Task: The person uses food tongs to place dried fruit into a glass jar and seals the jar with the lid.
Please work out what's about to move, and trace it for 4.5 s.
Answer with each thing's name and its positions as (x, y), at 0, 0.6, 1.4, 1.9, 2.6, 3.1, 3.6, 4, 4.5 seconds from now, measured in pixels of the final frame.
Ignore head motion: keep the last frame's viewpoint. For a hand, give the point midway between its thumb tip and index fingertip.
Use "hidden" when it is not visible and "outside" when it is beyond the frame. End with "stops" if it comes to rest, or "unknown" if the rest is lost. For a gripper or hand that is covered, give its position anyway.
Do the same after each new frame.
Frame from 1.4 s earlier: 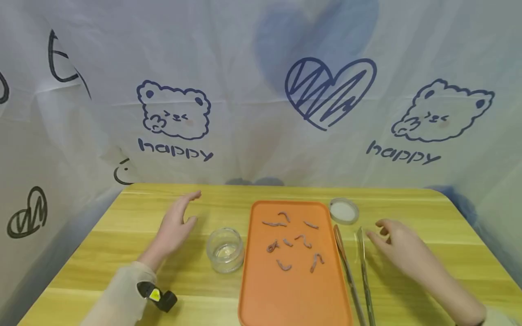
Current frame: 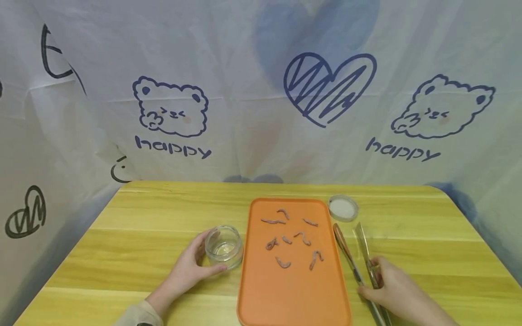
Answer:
metal food tongs: (364, 273) (375, 266) (372, 241) (357, 235) (353, 236) (352, 235) (329, 229) (289, 235) (265, 242)
short thin dried fruit strip: (310, 224) (310, 224) (310, 224) (310, 224) (309, 221) (306, 220) (281, 212) (241, 225) (225, 246)
right hand: (356, 269) (368, 262) (366, 239) (353, 234) (349, 234) (347, 233) (327, 228) (293, 234) (268, 242)

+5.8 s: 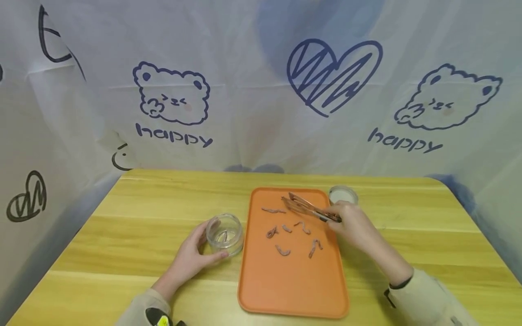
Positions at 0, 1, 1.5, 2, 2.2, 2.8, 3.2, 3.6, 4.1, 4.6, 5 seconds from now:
metal food tongs: (321, 213) (321, 217) (322, 215) (322, 213) (322, 212) (304, 217) (284, 226) (271, 236) (269, 238) (290, 221) (313, 218)
hooked dried fruit strip: (285, 203) (285, 200) (285, 199) (283, 196) (282, 193) (257, 197) (236, 208) (224, 223) (221, 224) hidden hidden
right hand: (320, 214) (318, 217) (320, 216) (320, 214) (320, 214) (306, 218) (289, 226) (276, 234) (271, 237) (294, 222) (314, 218)

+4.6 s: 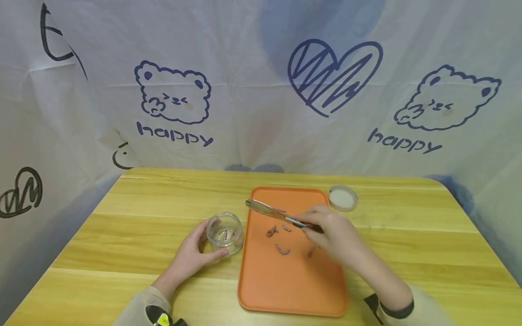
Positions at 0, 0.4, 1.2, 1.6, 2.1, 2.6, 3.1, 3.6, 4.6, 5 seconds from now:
metal food tongs: (290, 220) (313, 217) (318, 220) (318, 220) (318, 221) (315, 216) (304, 212) (279, 225) (322, 221) (349, 235)
long wavy dried fruit strip: (276, 210) (276, 210) (276, 210) (276, 210) (275, 209) (273, 204) (255, 199) (226, 215) hidden hidden
right hand: (294, 221) (314, 218) (319, 220) (318, 220) (318, 220) (317, 215) (307, 214) (285, 224) (323, 222) (345, 233)

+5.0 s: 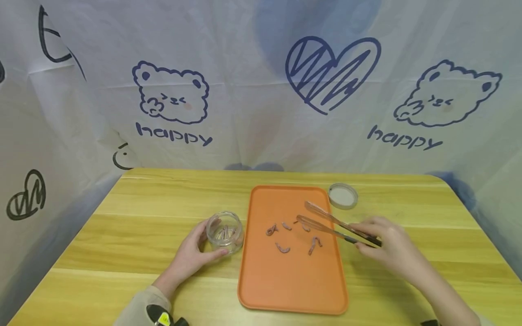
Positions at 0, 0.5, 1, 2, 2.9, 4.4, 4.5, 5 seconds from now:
metal food tongs: (348, 233) (354, 245) (352, 243) (351, 240) (337, 221) (308, 225) (318, 227) (365, 244)
zigzag dried fruit strip: (303, 225) (303, 225) (303, 225) (302, 220) (281, 198) hidden hidden hidden
right hand: (345, 231) (351, 243) (349, 241) (350, 239) (335, 222) (308, 224) (317, 226) (363, 244)

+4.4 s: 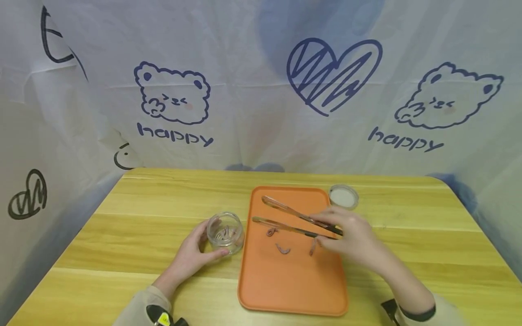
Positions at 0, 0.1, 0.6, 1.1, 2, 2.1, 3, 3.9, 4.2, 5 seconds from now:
metal food tongs: (308, 226) (319, 228) (366, 246) (369, 258) (362, 260) (362, 259) (350, 238) (294, 214) (272, 214) (298, 215)
long bent dried fruit strip: (313, 246) (313, 246) (313, 246) (313, 246) (314, 247) (314, 247) (300, 223) (242, 202) (224, 208) hidden
right hand: (308, 226) (318, 227) (364, 245) (367, 257) (361, 258) (361, 257) (349, 239) (297, 214) (275, 215) (298, 215)

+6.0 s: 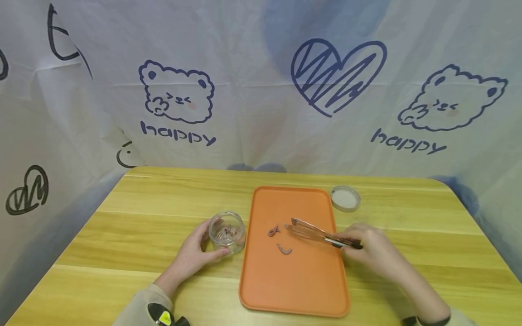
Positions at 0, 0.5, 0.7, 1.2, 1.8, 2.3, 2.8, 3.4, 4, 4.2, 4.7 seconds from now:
metal food tongs: (333, 240) (331, 239) (331, 239) (335, 235) (319, 222) (278, 224) (279, 228) (321, 239) (338, 260) stops
short thick dried fruit piece: (289, 227) (288, 227) (288, 226) (291, 221) (271, 206) (230, 216) hidden hidden hidden hidden hidden
right hand: (333, 239) (332, 239) (332, 238) (335, 234) (320, 222) (284, 224) (281, 226) (319, 238) (335, 256) stops

